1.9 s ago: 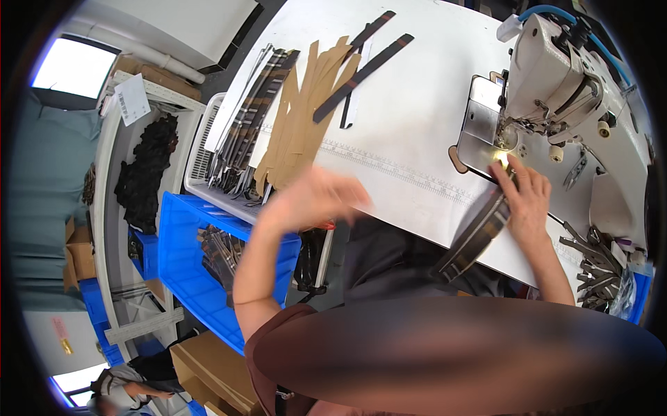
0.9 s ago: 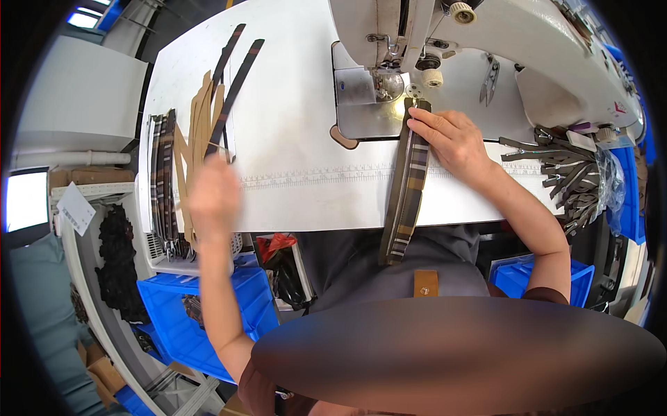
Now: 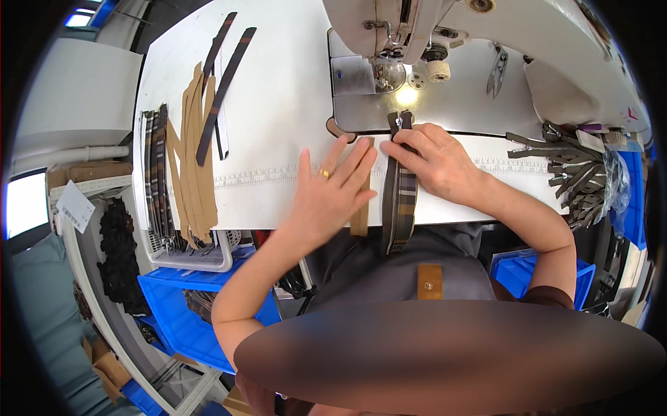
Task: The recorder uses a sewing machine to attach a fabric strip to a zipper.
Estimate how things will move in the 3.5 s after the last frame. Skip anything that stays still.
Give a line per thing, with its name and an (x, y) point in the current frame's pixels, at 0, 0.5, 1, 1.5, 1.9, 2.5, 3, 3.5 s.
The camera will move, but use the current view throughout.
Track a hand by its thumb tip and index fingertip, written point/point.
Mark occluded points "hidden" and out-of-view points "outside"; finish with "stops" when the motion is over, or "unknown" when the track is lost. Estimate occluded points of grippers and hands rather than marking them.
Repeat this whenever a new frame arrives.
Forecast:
zipper with plaid fabric edging: (400, 185) (416, 167) (416, 163) (397, 160) (397, 158) (398, 163) stops
tan fabric strip: (361, 213) (378, 168) stops
left hand: (369, 194)/(375, 153) (379, 121)/(377, 92) (378, 117)/(377, 93) (370, 108)/(373, 94) (371, 110)/(375, 94) (371, 108)/(378, 93) stops
right hand: (411, 162)/(390, 141) (436, 120)/(418, 97) (432, 117)/(424, 101) (405, 118)/(400, 107) (408, 118)/(399, 105) (393, 125)/(386, 101) stops

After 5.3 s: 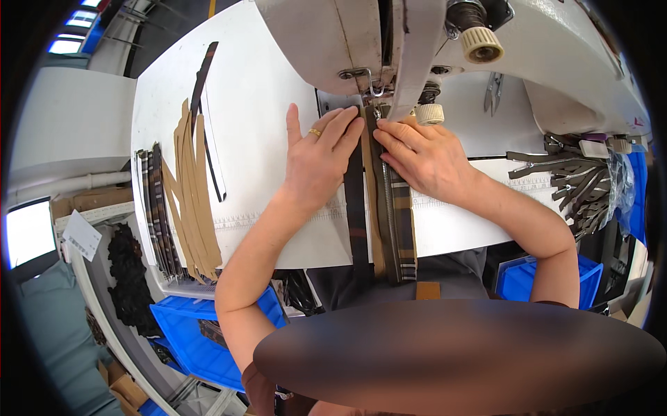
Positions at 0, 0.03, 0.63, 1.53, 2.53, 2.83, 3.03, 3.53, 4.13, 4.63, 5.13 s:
tan fabric strip: (373, 198) (373, 198) (373, 198) (378, 234) (378, 245) (382, 244) (383, 246) (384, 250) hidden hidden hidden
dark plaid fabric strip: (355, 198) (355, 198) (354, 198) (366, 201) (370, 202) (372, 201) (374, 200) (374, 198) (371, 198) (374, 197) (377, 199)
left hand: (343, 143)/(360, 121) (340, 141)/(357, 120) (342, 142)/(358, 121) (358, 142)/(369, 124) (361, 145)/(370, 123) (376, 151)/(374, 124) (384, 157)/(376, 126) (383, 149)/(373, 117) (380, 148)/(374, 116) (382, 148)/(374, 116) (385, 148)/(373, 118)
right hand: (388, 157)/(379, 133) (388, 157)/(380, 133) (388, 157)/(383, 136) (388, 159)/(383, 135) (388, 159)/(381, 134) (399, 146)/(397, 121) (395, 149)/(393, 113) (392, 142)/(398, 118) (390, 140)/(399, 116) (393, 101)/(374, 88) (406, 128)/(392, 115)

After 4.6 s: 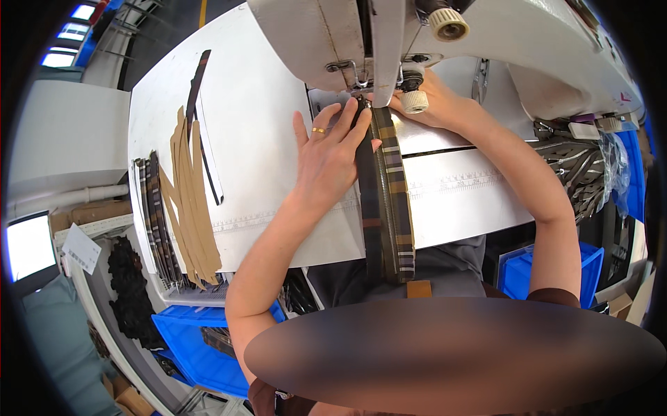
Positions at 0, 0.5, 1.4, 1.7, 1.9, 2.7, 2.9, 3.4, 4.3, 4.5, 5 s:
tan fabric strip: hidden hidden hidden hidden hidden (373, 211) (373, 211) (374, 191) hidden hidden hidden
dark plaid fabric strip: (369, 192) (373, 194) (373, 189) (372, 185) (374, 185) (352, 184) (348, 185) (357, 185) (372, 182) stops
left hand: (375, 144)/(365, 113) (378, 144)/(364, 115) (375, 147)/(368, 111) (374, 141)/(368, 105) (374, 140)/(368, 106) (370, 164)/(370, 155) (362, 233)/(367, 216) (371, 238)/(383, 225) (379, 236)/(388, 226) (372, 242)/(388, 229) (369, 239)/(381, 230)
right hand: (382, 98)/(364, 86) (397, 123)/(382, 111) (393, 122)/(375, 101) (394, 118)/(376, 99) (394, 125)/(376, 101) (417, 139)/(403, 121) (442, 199)/(432, 181) (410, 259)/(397, 249) (406, 266)/(399, 256) (407, 267)/(400, 256) (406, 249)/(395, 232)

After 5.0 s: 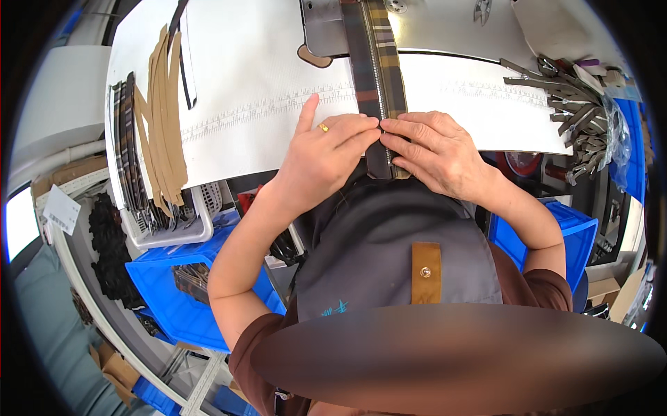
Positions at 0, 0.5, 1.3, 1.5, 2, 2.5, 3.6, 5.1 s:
zipper with plaid fabric edging: (387, 83) (384, 82) (386, 80) (385, 80) (384, 72) (382, 46) (373, 14) hidden
dark plaid fabric strip: (365, 83) (364, 81) (366, 83) (365, 82) (364, 73) (363, 57) (356, 23) hidden
left hand: (356, 145)/(371, 132) (359, 147)/(372, 138) (353, 48)/(349, 27) (353, 46)/(348, 28) (353, 45)/(350, 26) (358, 49)/(353, 22) (357, 46)/(357, 18) outside
right hand: (399, 159)/(387, 134) (404, 162)/(388, 139) (402, 171)/(389, 145) (405, 168)/(388, 142) (403, 154)/(385, 129) (401, 136)/(384, 108) (384, 53)/(368, 33) (407, 44)/(398, 22)

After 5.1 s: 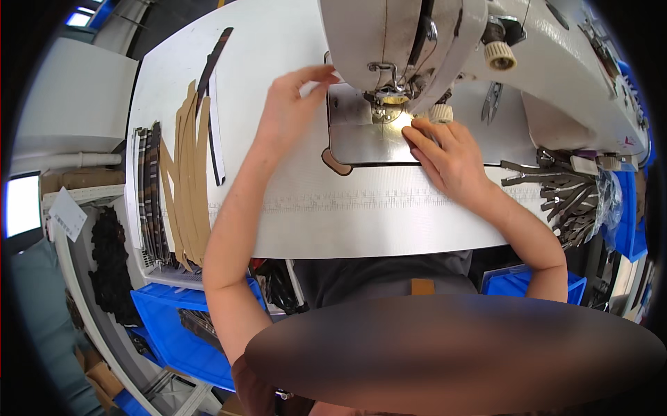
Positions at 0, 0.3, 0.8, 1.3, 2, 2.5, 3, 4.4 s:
zipper with plaid fabric edging: hidden hidden (278, 37) (215, 231) (208, 327) hidden hidden hidden
tan fabric strip: hidden hidden hidden hidden hidden (233, 217) (316, 262) (365, 229)
left hand: (328, 86)/(335, 73) (320, 21)/(320, 17) (227, 21)/(237, 12) (202, 221)/(226, 208) (208, 336)/(199, 336) (184, 202)/(177, 190) (273, 214)/(281, 191) (358, 264)/(362, 238)
right hand: (418, 148)/(412, 128) (413, 152)/(406, 131) (414, 148)/(409, 129) (403, 91)/(396, 93) (352, 168)/(344, 159) (248, 227)/(231, 208) (300, 252)/(303, 248) (376, 172)/(346, 158)

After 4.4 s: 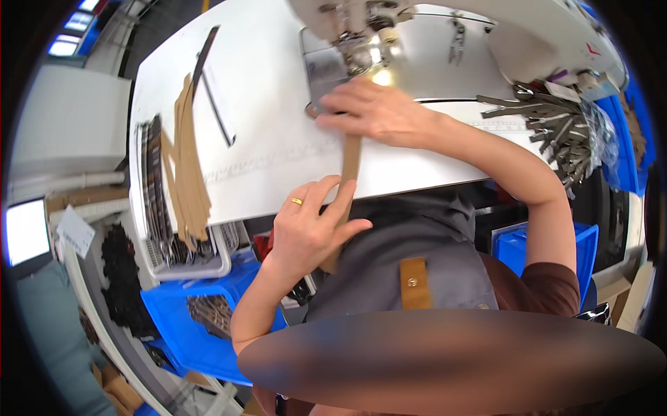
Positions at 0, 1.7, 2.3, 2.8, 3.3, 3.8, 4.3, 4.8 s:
tan fabric strip: (350, 172) (340, 150) (361, 143) (359, 144) (356, 144) (355, 142) (354, 143) (361, 145)
plain olive zipper: hidden (406, 140) (399, 131) (377, 131) (370, 133) (369, 131) (370, 135) (374, 136)
left hand: (350, 209)/(347, 176) (345, 114)/(334, 78) (359, 109)/(352, 76) (345, 99)/(343, 78) (340, 96)/(341, 84) (340, 96)/(342, 80) (342, 94)/(345, 76) (343, 91)/(345, 77)
right hand: (354, 119)/(323, 108) (419, 125)/(399, 98) (407, 94)/(387, 74) (381, 102)/(366, 89) (370, 97)/(358, 86) (369, 97)/(358, 85) (365, 106)/(351, 82) (370, 101)/(356, 78)

